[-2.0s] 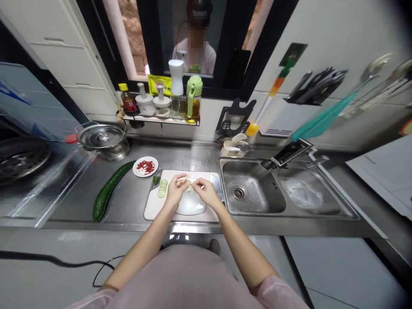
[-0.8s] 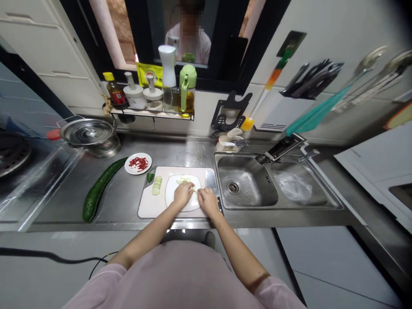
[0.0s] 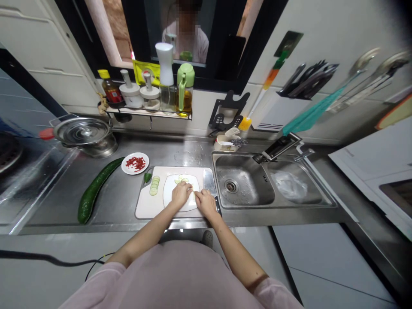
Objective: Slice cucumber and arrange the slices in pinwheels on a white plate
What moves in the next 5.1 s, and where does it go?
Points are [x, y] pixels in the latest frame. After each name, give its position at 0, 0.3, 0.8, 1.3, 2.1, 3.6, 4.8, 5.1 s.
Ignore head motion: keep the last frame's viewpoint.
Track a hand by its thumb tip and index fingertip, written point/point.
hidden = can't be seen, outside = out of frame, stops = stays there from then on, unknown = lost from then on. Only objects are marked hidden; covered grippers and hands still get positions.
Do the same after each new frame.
thin cucumber slice: hidden hidden hidden hidden [153, 190] [181, 184] [182, 183] [184, 183]
left hand: [192, 189]/[192, 188] [191, 189]/[192, 188] [191, 189]/[192, 188] [182, 189]/[183, 187] [152, 194]/[148, 193] [180, 184]/[177, 182] [181, 181]/[178, 172] [183, 184]/[180, 176]
right hand: [197, 196]/[194, 194] [196, 196]/[194, 194] [196, 196]/[194, 194] [200, 195]/[198, 192] [206, 193]/[202, 190] [184, 182]/[182, 184] [185, 184]/[185, 187] [188, 184]/[188, 185]

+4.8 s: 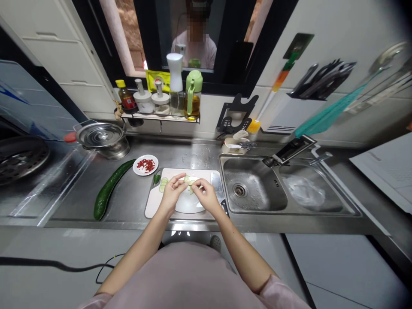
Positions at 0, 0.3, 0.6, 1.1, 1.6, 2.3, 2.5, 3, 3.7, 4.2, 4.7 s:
thin cucumber slice: [190, 185] [192, 185] [194, 189] [198, 191] [198, 192] [202, 191] stops
left hand: [189, 183]/[186, 174] [191, 186]/[188, 178] [194, 190]/[190, 187] [195, 195]/[193, 193] [194, 195]/[193, 193] [199, 192]/[197, 192] stops
right hand: [193, 185]/[193, 188] [196, 186]/[195, 187] [199, 187]/[198, 188] [202, 190]/[201, 191] [202, 190]/[201, 191] [206, 189]/[205, 188] [206, 189]/[205, 188] [203, 198]/[202, 197] [203, 200]/[202, 197] [204, 198]/[203, 194] [206, 196]/[205, 192]

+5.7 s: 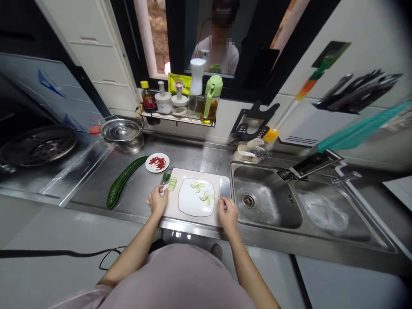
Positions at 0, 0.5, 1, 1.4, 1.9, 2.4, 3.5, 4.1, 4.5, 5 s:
thin cucumber slice: [171, 187] [171, 187] [174, 183] [192, 183] [197, 185] [197, 184] [198, 185] [199, 188] [195, 204] [194, 203]
left hand: [166, 190]/[164, 187] [172, 188]/[169, 186] [174, 184]/[171, 181] [190, 181]/[186, 175] [195, 180]/[192, 177] [197, 183]/[195, 176] [199, 185]/[195, 175] [197, 190]/[195, 183] [195, 201]/[193, 196] [190, 203]/[192, 198]
right hand: [221, 201]/[219, 197] [221, 203]/[219, 199] [219, 199]/[216, 196] [201, 182]/[199, 180] [201, 183]/[200, 185] [201, 187]/[197, 186] [200, 188]/[200, 192] [199, 192]/[199, 195] [197, 204]/[196, 207] [197, 205]/[197, 207]

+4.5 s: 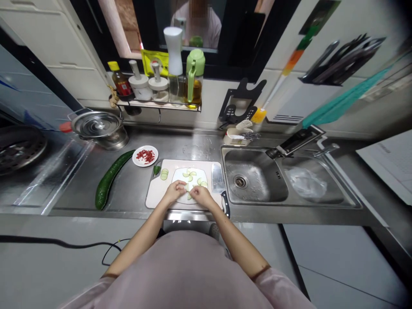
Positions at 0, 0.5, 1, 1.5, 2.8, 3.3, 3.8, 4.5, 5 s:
thin cucumber slice: hidden hidden hidden hidden [164, 176] [164, 176] [164, 176] [184, 173] [191, 169]
left hand: [188, 190]/[186, 185] [184, 192]/[186, 187] [185, 191]/[187, 190] [186, 191]/[187, 191] [164, 181]/[163, 178] [161, 178]/[159, 176] [165, 177]/[162, 175] [182, 172]/[178, 166] [185, 161]/[186, 163]
right hand: [191, 192]/[190, 195] [191, 193]/[191, 195] [189, 197]/[190, 196] [189, 198]/[190, 199] [215, 185]/[212, 183] [214, 186]/[211, 184] [213, 186]/[210, 185] [199, 173]/[197, 170] [195, 167]/[194, 169]

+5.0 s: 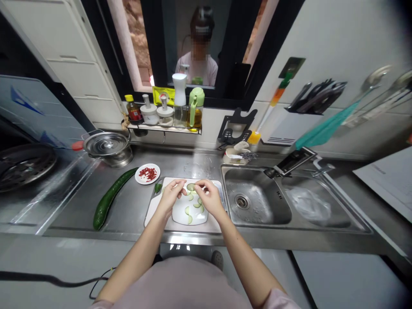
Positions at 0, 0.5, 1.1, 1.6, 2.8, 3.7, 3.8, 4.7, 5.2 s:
thin cucumber slice: [191, 187] [191, 186] [190, 189] [191, 191] [187, 212] [187, 211] [187, 211] [191, 214] [191, 214]
left hand: [186, 179]/[186, 181] [190, 184]/[187, 178] [190, 185]/[186, 176] [191, 186]/[188, 176] [184, 213]/[184, 212] [183, 214]/[183, 212] [183, 213]/[183, 212] [187, 212]/[184, 212] [187, 212]/[185, 212]
right hand: [196, 185]/[195, 187] [195, 189]/[193, 189] [194, 189]/[193, 193] [195, 188]/[195, 192] [190, 211]/[190, 211] [191, 211]/[192, 211] [192, 210]/[192, 210] [196, 212]/[197, 211] [196, 212]/[197, 212]

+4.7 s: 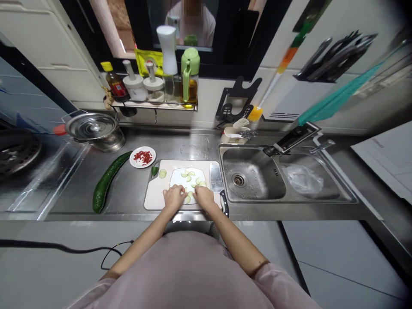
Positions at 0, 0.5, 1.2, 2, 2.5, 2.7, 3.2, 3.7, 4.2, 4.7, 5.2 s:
thin cucumber slice: [162, 173] [162, 173] [162, 173] [162, 173] [162, 173] [162, 173] [175, 167] [183, 169] [182, 166] stops
left hand: [186, 192]/[183, 193] [186, 192]/[184, 193] [187, 190]/[185, 191] [163, 175]/[161, 172] [164, 175]/[161, 173] [163, 176]/[161, 174] [175, 165]/[174, 163] [182, 165]/[180, 163] [183, 165]/[181, 159] [184, 165]/[177, 155] [182, 166]/[177, 156]
right hand: [195, 192]/[195, 191] [195, 192]/[196, 192] [204, 187]/[204, 188] [213, 186]/[213, 190] [210, 186]/[208, 189] [209, 187]/[208, 191] [202, 172]/[200, 173] [188, 166]/[187, 169] [186, 168]/[184, 168] [185, 168]/[185, 171] [184, 169]/[184, 173]

